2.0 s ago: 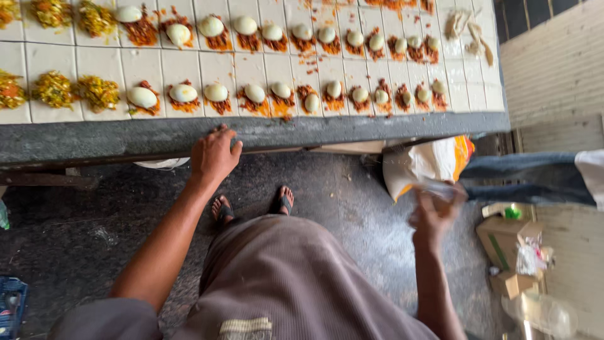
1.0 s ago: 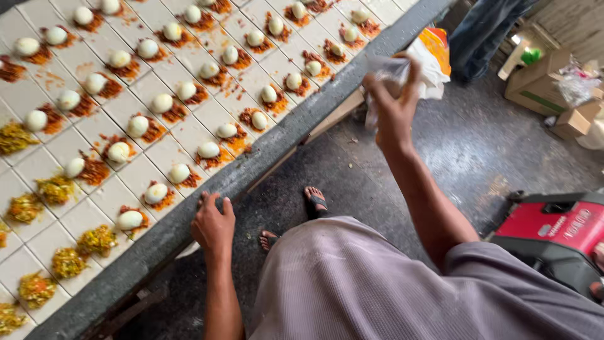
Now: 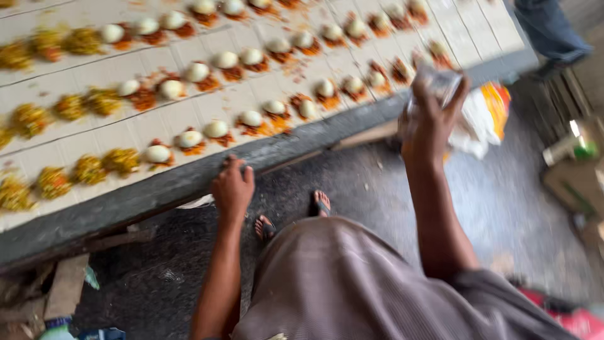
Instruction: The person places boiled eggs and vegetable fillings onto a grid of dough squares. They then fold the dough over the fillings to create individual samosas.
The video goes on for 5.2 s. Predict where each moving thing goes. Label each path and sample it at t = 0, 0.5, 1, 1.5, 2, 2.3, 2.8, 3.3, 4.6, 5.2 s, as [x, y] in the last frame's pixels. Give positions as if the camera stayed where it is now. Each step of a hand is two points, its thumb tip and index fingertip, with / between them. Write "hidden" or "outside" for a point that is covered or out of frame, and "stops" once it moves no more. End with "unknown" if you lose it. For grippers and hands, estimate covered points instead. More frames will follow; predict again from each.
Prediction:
clear plastic water pouch: [435, 87] [387, 116] [321, 147] [213, 147] [67, 130] [22, 131] outside [38, 218] [251, 190] [275, 195]
left hand: [246, 168]/[239, 165] [250, 184]/[241, 178] [223, 211]/[222, 206] [130, 245]/[131, 240] outside outside outside outside [30, 128]/[24, 116] [90, 112]/[90, 100]
right hand: [416, 96]/[454, 82] [369, 127]/[397, 108] [303, 150]/[324, 124] [194, 157]/[201, 128] [55, 140]/[66, 112] [2, 139]/[22, 113] outside [32, 223]/[25, 186] [229, 186]/[258, 183] [262, 182]/[280, 189]

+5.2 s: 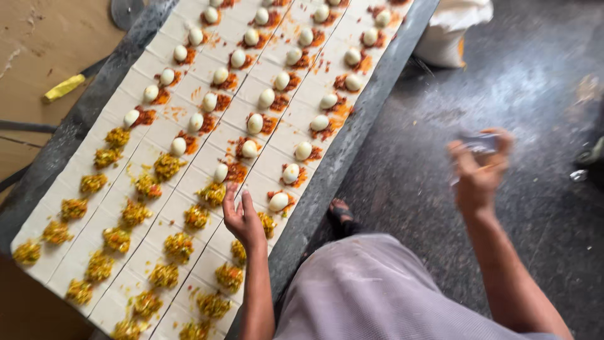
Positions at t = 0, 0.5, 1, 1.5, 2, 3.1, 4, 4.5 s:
clear plastic water pouch: [478, 148] [467, 142] [371, 148] [284, 149] [256, 103] [248, 231] [452, 67] outside
left hand: [248, 195]/[238, 187] [238, 187]/[227, 176] [225, 223]/[217, 214] [202, 258]/[198, 250] [214, 255]/[213, 245] outside/[172, 322] [321, 113]/[326, 117] [386, 28]/[388, 38]
right hand: [455, 147]/[477, 141] [444, 148]/[470, 136] [365, 152]/[362, 129] [285, 152]/[276, 131] [242, 132]/[240, 109] [250, 246]/[238, 222] [448, 63]/[458, 42] outside

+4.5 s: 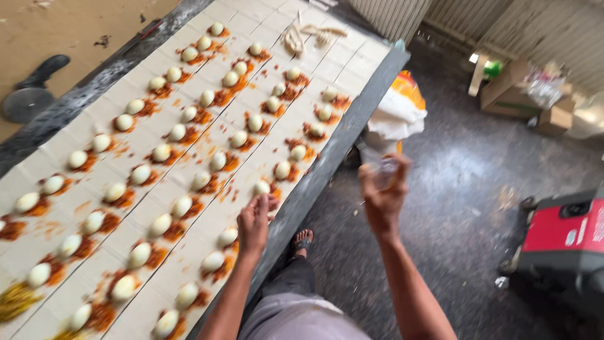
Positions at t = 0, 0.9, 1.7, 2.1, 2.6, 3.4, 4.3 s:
clear plastic water pouch: [379, 165] outside outside outside [428, 40] outside [437, 7]
left hand: [264, 197]/[275, 198] [291, 93]/[294, 98] [312, 98]/[304, 106] [301, 89]/[295, 96] [316, 74]/[310, 76] [320, 99]/[310, 105] [329, 90]/[322, 95]
right hand: [372, 161]/[391, 155] outside outside outside [419, 45]/[423, 33] outside [425, 5]/outside

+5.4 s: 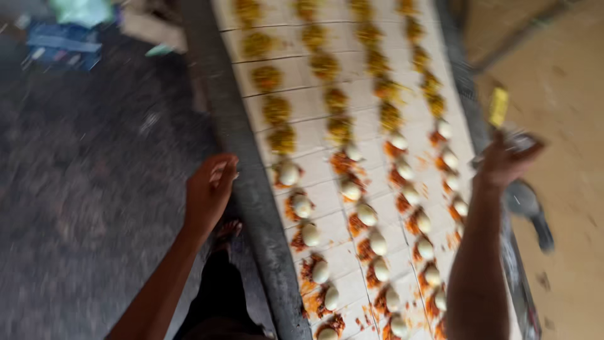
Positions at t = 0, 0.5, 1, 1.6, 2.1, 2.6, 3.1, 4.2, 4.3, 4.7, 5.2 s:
clear plastic water pouch: [512, 146] [311, 4] [381, 296] outside outside outside [326, 252] outside outside outside [246, 107]
left hand: [231, 162]/[231, 153] [168, 137]/[172, 133] [246, 103]/[250, 101] [391, 304]/[391, 286] outside [255, 329]/[261, 292] [167, 207]/[171, 175] outside outside outside outside
right hand: [500, 125]/[526, 126] [299, 19]/outside [365, 291]/[383, 285] outside outside outside [319, 243]/[335, 237] outside outside outside [235, 99]/[259, 106]

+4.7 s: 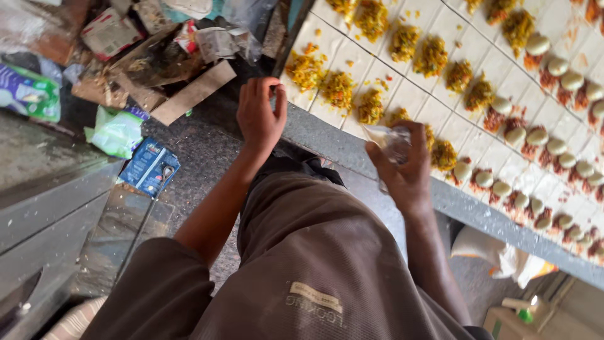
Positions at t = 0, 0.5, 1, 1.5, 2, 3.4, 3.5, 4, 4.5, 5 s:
clear plastic water pouch: [392, 144] [426, 184] [562, 188] outside outside [536, 35] [583, 10] [589, 85] [538, 105] outside
left hand: [281, 83]/[275, 83] [293, 68]/[284, 64] [299, 80]/[287, 76] [281, 80]/[270, 80] [302, 90]/[283, 80] [299, 94]/[284, 84] [298, 90]/[282, 81] [289, 80]/[267, 73] outside outside
right hand: [372, 150]/[393, 134] [415, 184]/[434, 176] [560, 181]/[595, 184] outside outside [530, 30]/[574, 11] outside [592, 75]/[596, 76] [561, 102]/[562, 100] outside

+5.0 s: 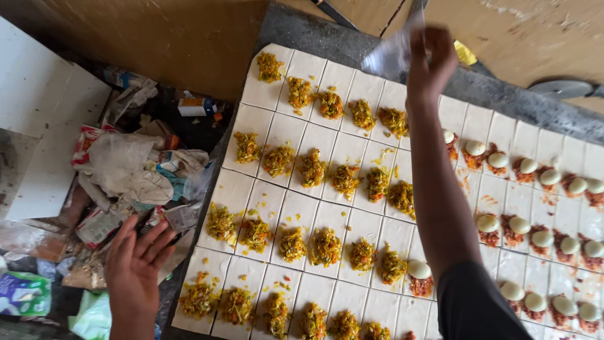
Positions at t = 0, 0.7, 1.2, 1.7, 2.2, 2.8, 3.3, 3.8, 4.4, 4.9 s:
dough square with yellow vegetable filling: [200, 294] [200, 294] [200, 294] [228, 295] [223, 304] outside [225, 314] [221, 313] [204, 312] [204, 312]
dough square with yellow vegetable filling: [238, 302] [238, 302] [238, 302] [238, 302] [238, 302] [238, 302] [238, 302] [238, 302] [258, 305] [256, 325]
left hand: [126, 229]/[134, 211] [225, 219]/[211, 199] [231, 257]/[206, 236] [223, 248]/[217, 243] [233, 251]/[223, 241] outside/[225, 327] [233, 306]/[230, 261] [257, 272]/[237, 248] [264, 277]/[259, 260] outside/[257, 313]
right hand: [414, 37]/[418, 39] [422, 323]/[428, 313] outside outside outside outside outside/[490, 335] outside outside outside

